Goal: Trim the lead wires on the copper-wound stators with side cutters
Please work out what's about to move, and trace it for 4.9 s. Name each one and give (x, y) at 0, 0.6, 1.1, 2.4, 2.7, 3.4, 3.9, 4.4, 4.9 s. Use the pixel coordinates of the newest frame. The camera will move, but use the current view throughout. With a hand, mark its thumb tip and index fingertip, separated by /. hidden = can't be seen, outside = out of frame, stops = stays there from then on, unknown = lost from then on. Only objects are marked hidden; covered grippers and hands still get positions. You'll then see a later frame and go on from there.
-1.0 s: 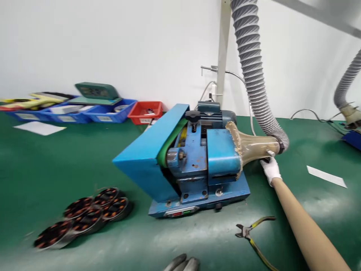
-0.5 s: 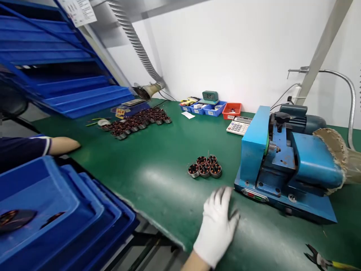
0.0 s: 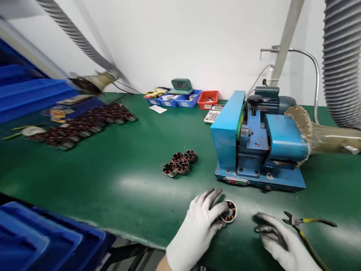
copper-wound stator: (227, 212) (249, 226) (250, 228) (258, 232) (256, 225) (247, 227) (256, 248) (259, 243) (256, 246)
left hand: (216, 220)/(226, 208) (253, 232)/(248, 207) (252, 237)/(248, 203) (254, 234)/(260, 216) (258, 230)/(262, 231) (250, 246)/(250, 214) (249, 247)/(259, 226) (258, 250)/(268, 225) (258, 261)/(270, 258)
right hand: (263, 236)/(257, 220) (277, 200)/(273, 204) (252, 217)/(247, 221) (265, 233)/(259, 237) (271, 222)/(273, 238) (272, 229)/(257, 220) (275, 233)/(271, 245) (280, 237)/(272, 232) (276, 233)/(271, 244)

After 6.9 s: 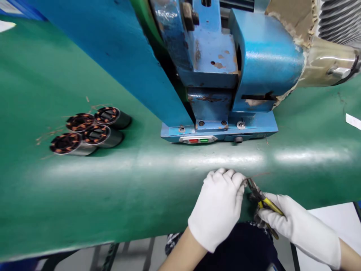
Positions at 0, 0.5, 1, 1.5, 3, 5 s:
copper-wound stator: hidden hidden (206, 182) (230, 178) (237, 207) hidden
yellow-handled side cutters: (263, 201) (262, 198) (286, 161) hidden outside outside
left hand: (238, 186)/(242, 187) (237, 186)/(241, 188) (213, 182)/(210, 159) (233, 185)/(222, 159) (244, 223)/(203, 157) unknown
right hand: (258, 212)/(257, 217) (251, 202)/(255, 209) (286, 150)/(276, 149) unknown

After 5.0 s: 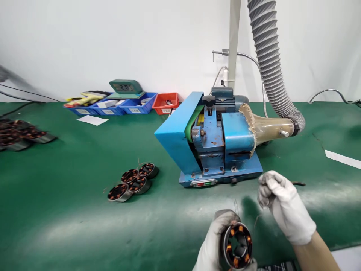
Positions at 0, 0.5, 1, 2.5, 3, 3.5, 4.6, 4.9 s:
copper-wound stator: hidden hidden hidden hidden (234, 259) (230, 268) (227, 264) (226, 263)
yellow-handled side cutters: (298, 184) (298, 184) (298, 184) (288, 198) (278, 239) (274, 248) (270, 243) (270, 241)
right hand: (263, 183)/(262, 192) (259, 193)/(259, 190) (241, 232)/(242, 227) (285, 201)/(285, 194) (277, 253)/(255, 233) (271, 265)/(254, 262) (262, 255)/(245, 239) (263, 250)/(253, 259)

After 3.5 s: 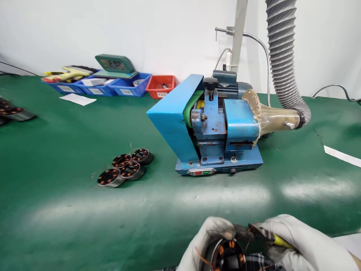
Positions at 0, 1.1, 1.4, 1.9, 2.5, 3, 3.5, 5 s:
copper-wound stator: (227, 257) (224, 254) (223, 253) (230, 243) (245, 230) (256, 221) (255, 224) (287, 135)
yellow-handled side cutters: (272, 238) (269, 233) (269, 231) (262, 190) stops
right hand: (269, 254)/(251, 250) (260, 245)/(242, 228) (261, 239)/(250, 247) (266, 192)/(263, 176) (242, 238)/(242, 213) (247, 231)/(259, 205) (248, 237)/(258, 206) (287, 131)/(286, 129)

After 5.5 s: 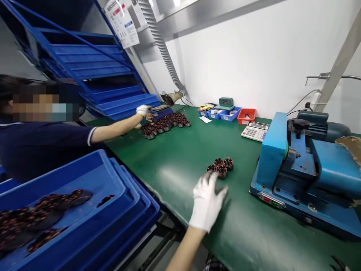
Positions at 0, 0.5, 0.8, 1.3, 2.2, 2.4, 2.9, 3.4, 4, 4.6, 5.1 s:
copper-wound stator: (212, 170) (256, 231) (284, 251) (312, 242) (291, 262) (292, 264) (277, 259) (286, 263) (284, 260) (282, 260) (285, 265)
left hand: (222, 187)/(222, 177) (247, 237)/(257, 233) (275, 257)/(271, 219) (290, 261)/(289, 228) outside/(297, 242) outside/(297, 243) outside/(288, 244) (280, 265)/(293, 227) (282, 261)/(295, 233) (280, 261)/(294, 234) (281, 263)/(296, 239)

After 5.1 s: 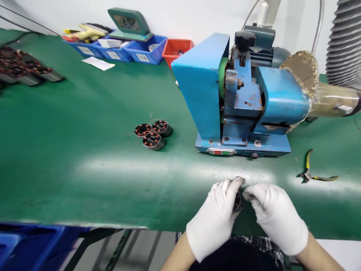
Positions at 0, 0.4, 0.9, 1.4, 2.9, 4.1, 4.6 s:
copper-wound stator: (237, 200) (236, 200) (236, 201) (236, 200) (242, 199) (245, 210) (237, 209)
left hand: (233, 205)/(244, 182) (233, 208)/(243, 183) (232, 208)/(242, 181) (233, 208)/(242, 183) (239, 204)/(244, 195) (245, 221)/(257, 195) (240, 221)/(251, 215)
right hand: (257, 194)/(248, 199) (266, 170)/(260, 171) (256, 204)/(240, 198) (267, 189)/(257, 188) (250, 200)/(240, 199) (265, 201)/(258, 191) (258, 194)/(255, 203)

